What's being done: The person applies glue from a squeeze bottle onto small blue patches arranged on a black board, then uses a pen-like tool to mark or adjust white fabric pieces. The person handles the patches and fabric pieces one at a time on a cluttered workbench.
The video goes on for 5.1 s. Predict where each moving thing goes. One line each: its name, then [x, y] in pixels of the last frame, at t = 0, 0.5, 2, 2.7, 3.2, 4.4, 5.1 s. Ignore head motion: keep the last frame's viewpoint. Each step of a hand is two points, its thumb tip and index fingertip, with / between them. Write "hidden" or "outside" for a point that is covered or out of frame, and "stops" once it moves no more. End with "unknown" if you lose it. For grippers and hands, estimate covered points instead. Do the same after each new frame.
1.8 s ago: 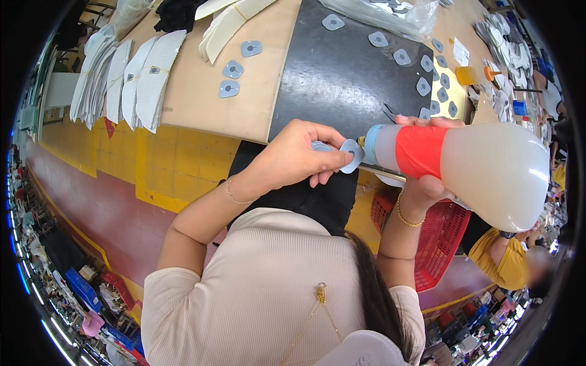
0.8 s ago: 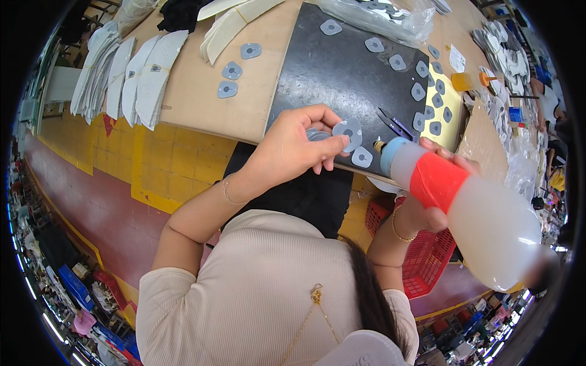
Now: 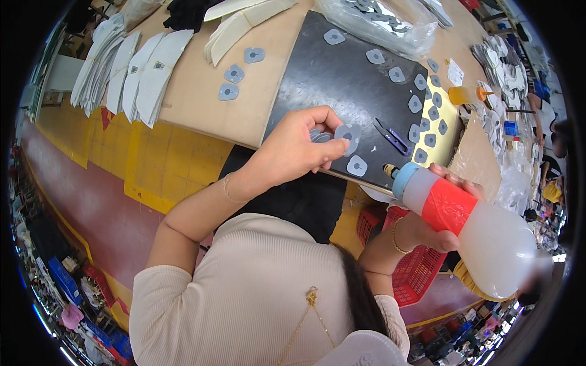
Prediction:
glue squeeze bottle with red tape: [464, 218] [430, 226] [446, 222] [444, 218] [440, 230] [441, 213] [427, 223]
small stack of blue patches: [320, 136] [333, 147] [317, 134] [331, 147] [324, 137] [330, 143] [331, 135]
small blue patch: [347, 138] [357, 151] [323, 68] stops
small blue patch: hidden hidden [343, 135] [351, 150] [351, 141] [358, 149] [354, 151]
left hand: [350, 143]/[342, 144] [353, 158]/[352, 153] [343, 140]/[340, 136] [349, 156]/[345, 159] [347, 139]/[343, 150] [352, 152]/[344, 151] [348, 148]/[349, 142]
right hand: [441, 264]/[468, 178] [382, 265]/[441, 176] [403, 264]/[455, 181] [392, 261]/[451, 175] [396, 271]/[451, 189] [389, 246]/[453, 166] [370, 247]/[441, 172]

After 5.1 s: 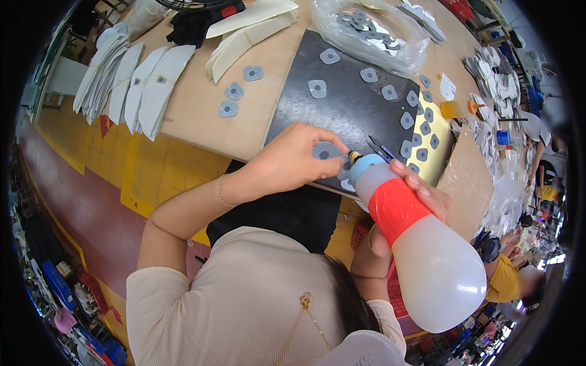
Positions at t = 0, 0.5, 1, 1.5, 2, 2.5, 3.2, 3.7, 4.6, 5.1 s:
glue squeeze bottle with red tape: [414, 233] [443, 234] [443, 232] [431, 230] [434, 228] [424, 236] [413, 238] [430, 241] [438, 244] [440, 244]
small stack of blue patches: [325, 153] [339, 65] [307, 108] [321, 142] [321, 144] [322, 142] [318, 138] [315, 140] [325, 147] [289, 55]
small blue patch: [346, 167] [346, 81] stops
small blue patch: hidden hidden [325, 99] [343, 153] [350, 153] [351, 149] [350, 147] [349, 151] [353, 162] [314, 64]
left hand: [341, 165]/[342, 159] [344, 77]/[341, 75] [330, 92]/[336, 95] [347, 155]/[354, 127] [346, 157]/[354, 114] [345, 151]/[353, 105] [345, 150]/[346, 104] [341, 151]/[346, 99] [343, 160]/[342, 82] [308, 65]/[293, 27]
right hand: [362, 257]/[427, 186] [411, 256]/[457, 197] [409, 259]/[454, 192] [386, 266]/[440, 183] [385, 256]/[445, 190] [384, 266]/[436, 191] [374, 269]/[425, 195] [388, 269]/[440, 199] [398, 271]/[463, 213] [407, 277]/[456, 208]

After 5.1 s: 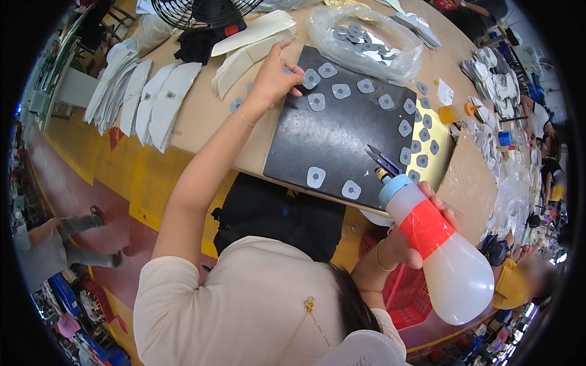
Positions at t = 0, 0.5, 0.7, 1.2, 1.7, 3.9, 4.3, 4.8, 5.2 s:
glue squeeze bottle with red tape: [437, 243] [444, 243] [442, 244] [416, 239] [412, 240] [412, 251] [425, 272] [452, 284] [443, 253]
small stack of blue patches: [287, 70] [270, 109] [278, 143] [309, 167] [316, 170] hidden hidden hidden [310, 134]
small blue patch: hidden [279, 102] [301, 128] [340, 166] [340, 170] [352, 154] [353, 150] [359, 115] [357, 112]
left hand: [305, 80]/[290, 44] [280, 100]/[286, 88] [301, 132]/[304, 126] [336, 175]/[332, 177] [337, 182]/[334, 183] [334, 162]/[337, 161] [337, 156]/[336, 157] [360, 109]/[352, 111] [331, 126]/[332, 122]
right hand: [404, 277]/[452, 207] [420, 277]/[458, 209] [417, 277]/[456, 207] [369, 262]/[428, 196] [366, 273]/[424, 200] [363, 287]/[425, 208] [392, 311]/[453, 236] [420, 322]/[471, 258] [426, 290]/[460, 218]

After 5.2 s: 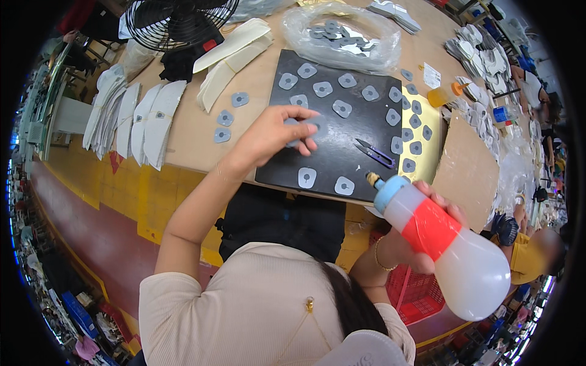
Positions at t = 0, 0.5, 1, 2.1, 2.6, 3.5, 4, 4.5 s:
glue squeeze bottle with red tape: [440, 240] [422, 223] [414, 225] [410, 239] [396, 235] [423, 241] [429, 240] [435, 238]
small stack of blue patches: [295, 135] [302, 158] [310, 163] [301, 153] [303, 159] [348, 155] [336, 148] [324, 142]
small blue patch: [310, 125] [332, 158] [337, 165] [337, 149] [341, 152] [384, 153] [376, 111] [377, 111]
left hand: [314, 125]/[316, 121] [327, 161]/[325, 154] [334, 168]/[335, 157] [329, 155]/[326, 151] [333, 157]/[326, 156] [377, 157]/[370, 155] [372, 109]/[364, 99] [340, 146]/[345, 126]
right hand: [425, 281]/[456, 201] [388, 260]/[429, 180] [375, 258]/[424, 182] [364, 264]/[417, 196] [351, 263]/[397, 191] [382, 259]/[433, 207] unknown

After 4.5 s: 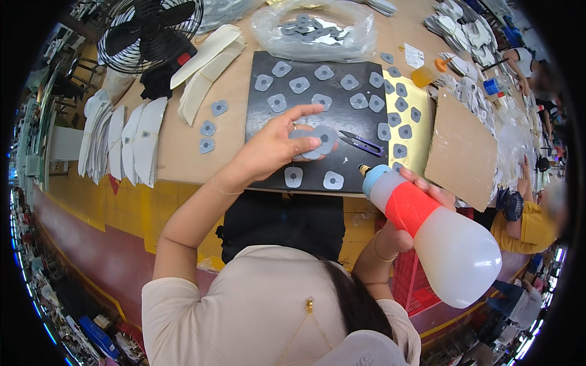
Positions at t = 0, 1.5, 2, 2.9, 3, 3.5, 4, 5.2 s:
glue squeeze bottle with red tape: [428, 227] [407, 234] [421, 235] [438, 228] [439, 224] [435, 217] [446, 217] [399, 226]
small stack of blue patches: [303, 139] [299, 151] [299, 151] [323, 109] [344, 115] [361, 136] hidden [304, 150]
small blue patch: [323, 139] [336, 150] [334, 152] [349, 125] [367, 132] [380, 151] [361, 70] [357, 69]
left hand: [320, 141]/[324, 120] [328, 154]/[320, 150] [323, 156]/[326, 146] [339, 127]/[344, 91] [356, 129]/[363, 92] [373, 151]/[387, 109] [359, 67]/[356, 53] [328, 157]/[327, 153]
right hand: [386, 242]/[435, 186] [361, 259]/[417, 193] [377, 266]/[431, 193] [405, 251]/[456, 191] [403, 247]/[456, 189] [399, 240]/[452, 186] [412, 232]/[462, 188] [350, 254]/[406, 182]

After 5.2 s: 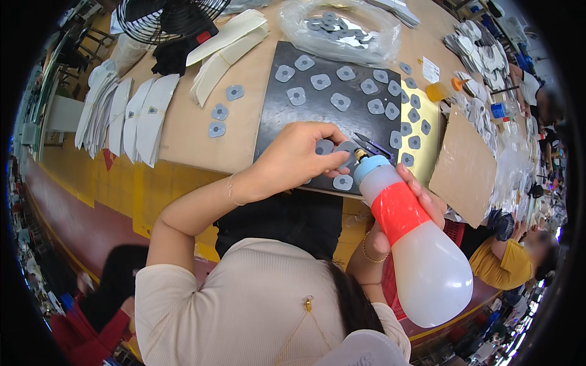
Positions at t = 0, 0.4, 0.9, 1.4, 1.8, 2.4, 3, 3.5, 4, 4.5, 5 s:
small stack of blue patches: [323, 147] [318, 143] [319, 145] [322, 143] [326, 151] [334, 143] [337, 146] [305, 133] [272, 121] [334, 161] [341, 164]
small blue patch: [346, 153] [347, 152] [350, 151] [356, 148] [360, 151] [365, 145] [368, 145] [251, 74] stops
left hand: [348, 158]/[346, 154] [344, 156]/[342, 150] [349, 154]/[346, 145] [353, 152]/[345, 143] [357, 158]/[345, 147] [361, 152]/[350, 143] [359, 150]/[350, 143] [246, 69]/[240, 67] [278, 126]/[279, 109] [332, 159]/[336, 147] [336, 167]/[336, 156]
right hand: [364, 255]/[423, 192] [380, 257]/[434, 200] [378, 249]/[433, 196] [367, 250]/[425, 197] [371, 263]/[419, 200] [375, 252]/[435, 206] [378, 246]/[429, 195] [390, 245]/[431, 187] [376, 252]/[421, 186] [374, 265]/[428, 197] [366, 252]/[429, 198]

